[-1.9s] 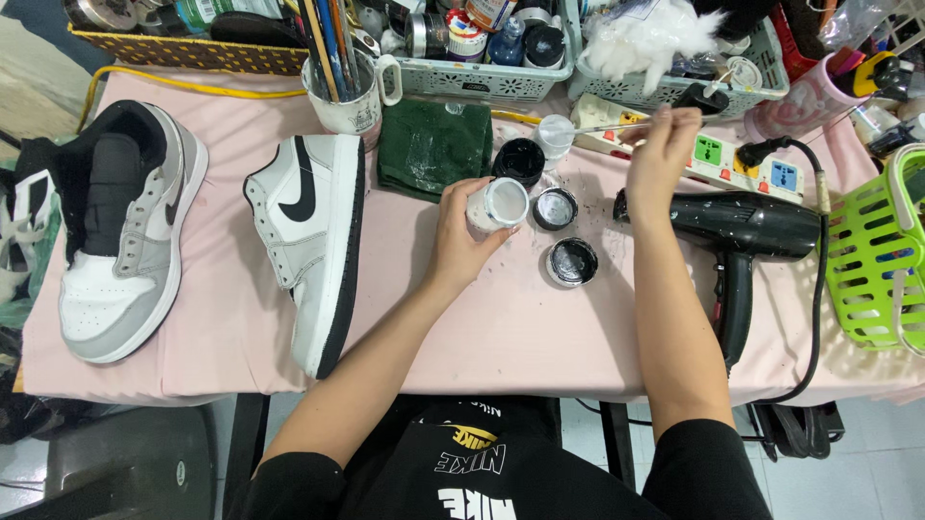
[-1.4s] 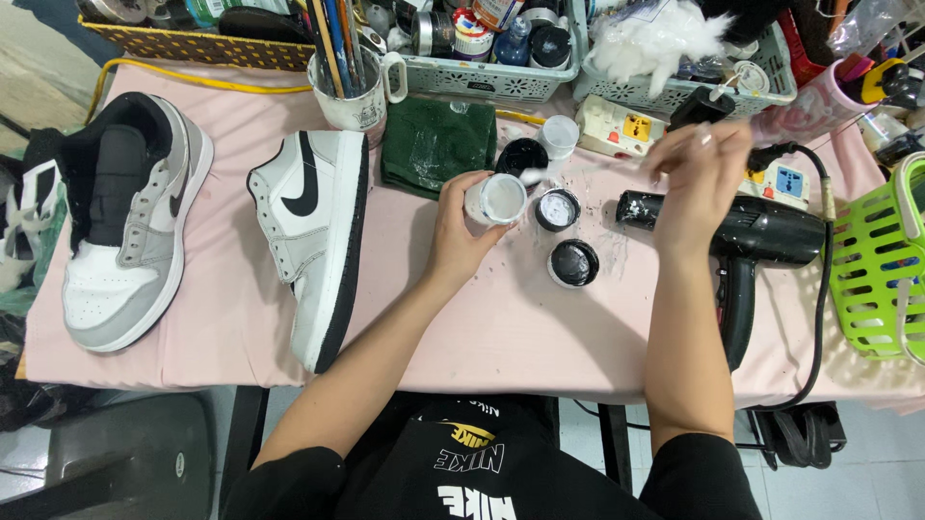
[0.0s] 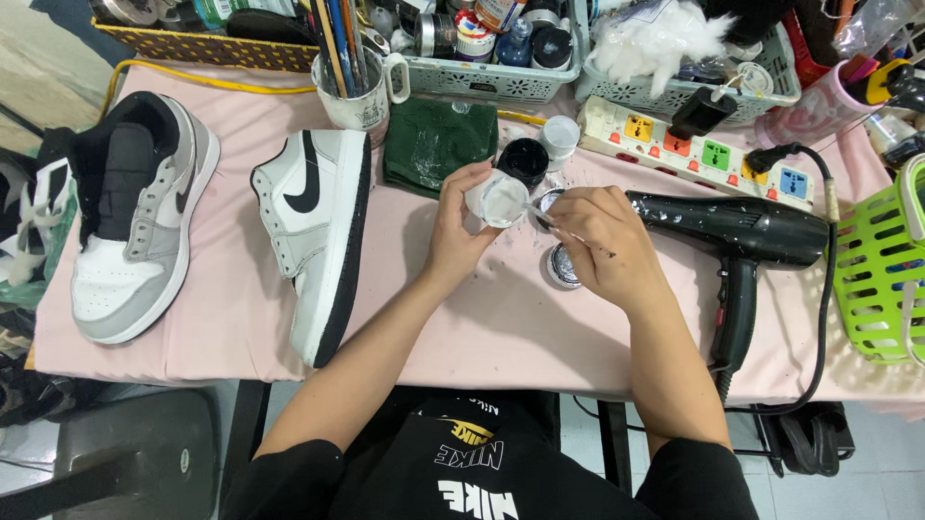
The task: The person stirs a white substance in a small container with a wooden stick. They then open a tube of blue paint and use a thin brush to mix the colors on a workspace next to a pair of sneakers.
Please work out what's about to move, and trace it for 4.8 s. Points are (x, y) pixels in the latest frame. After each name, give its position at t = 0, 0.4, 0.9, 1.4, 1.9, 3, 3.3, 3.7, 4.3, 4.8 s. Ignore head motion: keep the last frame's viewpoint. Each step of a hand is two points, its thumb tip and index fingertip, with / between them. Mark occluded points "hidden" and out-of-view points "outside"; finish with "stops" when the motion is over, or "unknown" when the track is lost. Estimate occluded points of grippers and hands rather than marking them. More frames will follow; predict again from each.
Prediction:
thin paint stirring stick: (556, 224) (563, 220) (555, 228) (552, 235) (551, 237) (556, 230) (549, 225) (549, 229) (549, 228) (543, 242)

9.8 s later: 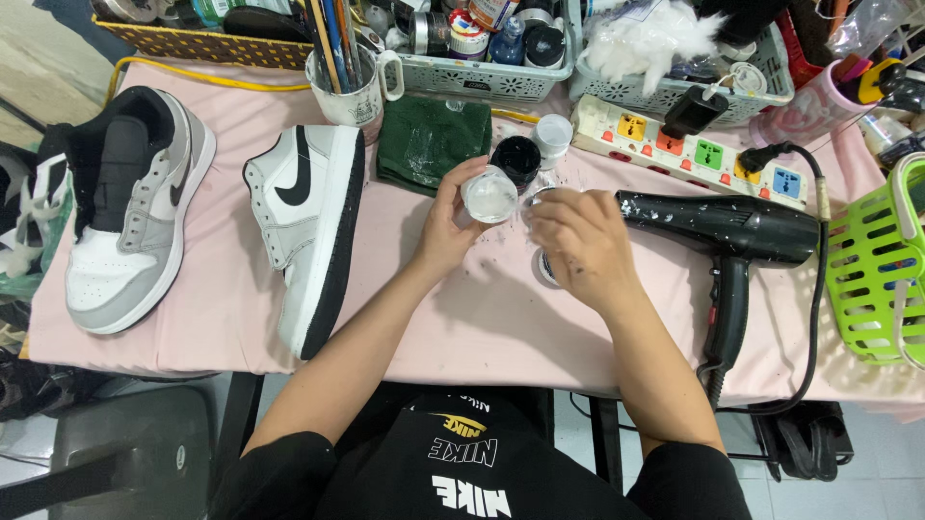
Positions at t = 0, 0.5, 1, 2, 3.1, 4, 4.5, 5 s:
thin paint stirring stick: (536, 227) (541, 222) (536, 227) (532, 224) (535, 227) (524, 190) (505, 168) (509, 152)
left hand: (500, 222)/(482, 170) (501, 221)/(485, 170) (502, 222)/(482, 171) (500, 219)/(477, 171) (493, 221)/(481, 172) (488, 238)/(458, 168) (457, 242)/(449, 180) (503, 157)/(504, 138)
right hand: (535, 237)/(541, 234) (543, 235)/(546, 231) (536, 237)/(542, 231) (538, 230)/(535, 228) (540, 227)/(544, 227) (529, 180)/(541, 182) (494, 155)/(518, 159) (498, 182)/(511, 169)

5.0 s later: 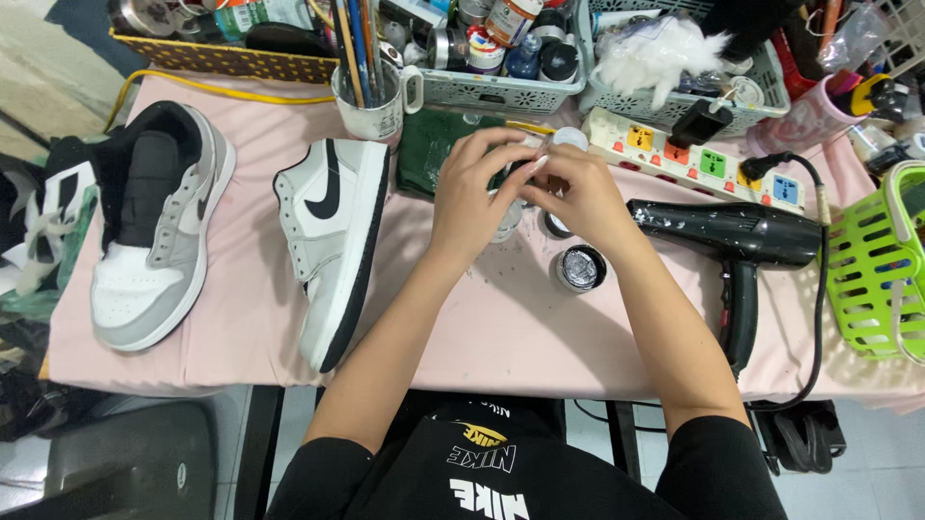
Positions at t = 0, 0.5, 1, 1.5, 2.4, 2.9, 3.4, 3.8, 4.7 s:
small jar of white-grey paint: (506, 220) (506, 220) (507, 216) (511, 217) (507, 207) (504, 203) stops
thin paint stirring stick: (535, 163) (541, 189) (587, 195) (561, 210) (561, 214) (589, 202) (560, 224) stops
left hand: (532, 168)/(533, 150) (520, 185)/(525, 166) (518, 256)/(476, 180) (516, 244)/(503, 197) (519, 233)/(499, 188) (509, 228)/(490, 182) (508, 222)/(493, 178) (499, 225)/(492, 175) (498, 229)/(491, 180)
right hand: (521, 192)/(534, 180) (544, 200)/(553, 194) (582, 191)/(591, 196) (549, 213)/(558, 207) (554, 201)/(563, 216) (585, 185)/(591, 204) (555, 215)/(561, 222) (552, 217)/(566, 218) (562, 213)/(573, 217)

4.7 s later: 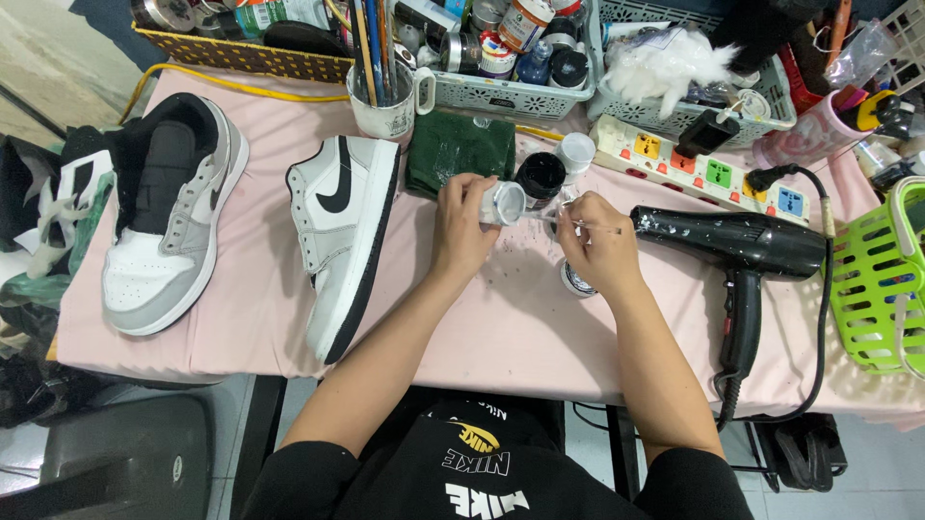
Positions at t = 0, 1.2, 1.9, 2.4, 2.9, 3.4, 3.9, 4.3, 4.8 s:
thin paint stirring stick: (564, 221) (557, 228) (591, 200) (567, 228) (569, 227) (565, 230) (569, 226) (576, 249) (577, 244)
left hand: (498, 229)/(493, 180) (496, 228)/(499, 178) (500, 229)/(499, 180) (518, 227)/(502, 176) (517, 224)/(496, 174) (513, 223)/(499, 173) (500, 219)/(495, 177) (521, 224)/(499, 168) (523, 230)/(506, 180)
right hand: (562, 213)/(572, 218) (543, 230)/(559, 230) (612, 176)/(613, 199) (558, 215)/(570, 221) (554, 215)/(565, 223) (553, 216)/(573, 228) (577, 217)/(586, 227) (576, 237)/(587, 242) (562, 230)/(573, 237)

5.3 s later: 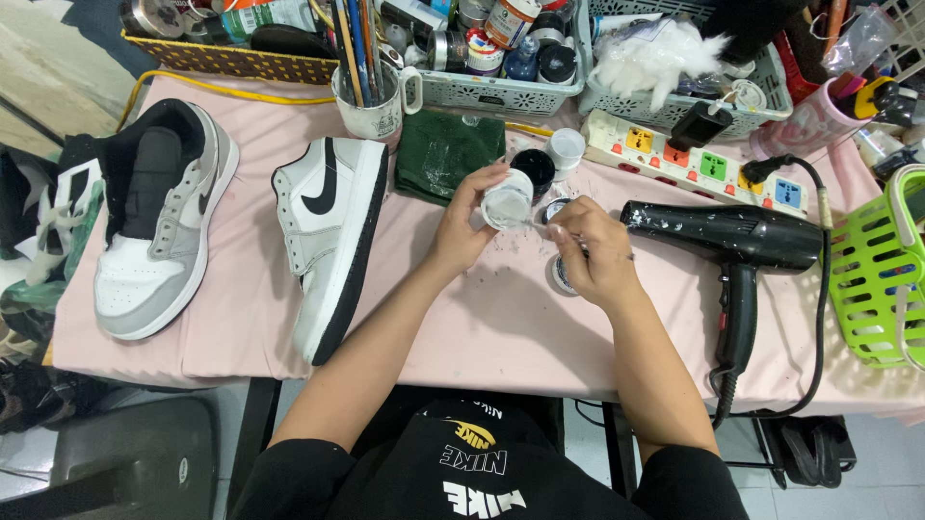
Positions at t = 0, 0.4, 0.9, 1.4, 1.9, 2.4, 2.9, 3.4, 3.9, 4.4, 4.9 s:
small jar of white-grey paint: (506, 201) (503, 201) (488, 230) (488, 232) (491, 231) (489, 231) (509, 237) (510, 241) (508, 238) (505, 235) (501, 231)
thin paint stirring stick: (569, 237) (586, 202) (527, 175) (512, 144) (508, 145) (564, 140) (712, 233) (632, 288) (630, 289) (665, 288) (624, 284)
left hand: (511, 221)/(502, 178) (503, 227)/(495, 177) (495, 257)/(461, 201) (498, 258)/(461, 203) (501, 257)/(469, 213) (499, 258)/(465, 207) (507, 262)/(496, 205) (507, 265)/(499, 206) (504, 264)/(494, 205) (505, 264)/(492, 202) (504, 261)/(483, 199)
right hand: (558, 225)/(569, 232) (606, 183)/(610, 201) (536, 181)/(540, 181) (517, 117)/(529, 130) (497, 149)/(510, 148) (561, 138)/(562, 144) (723, 233)/(723, 239) (621, 279)/(625, 279) (627, 283)/(632, 285) (669, 275)/(669, 284) (618, 272)/(621, 276)

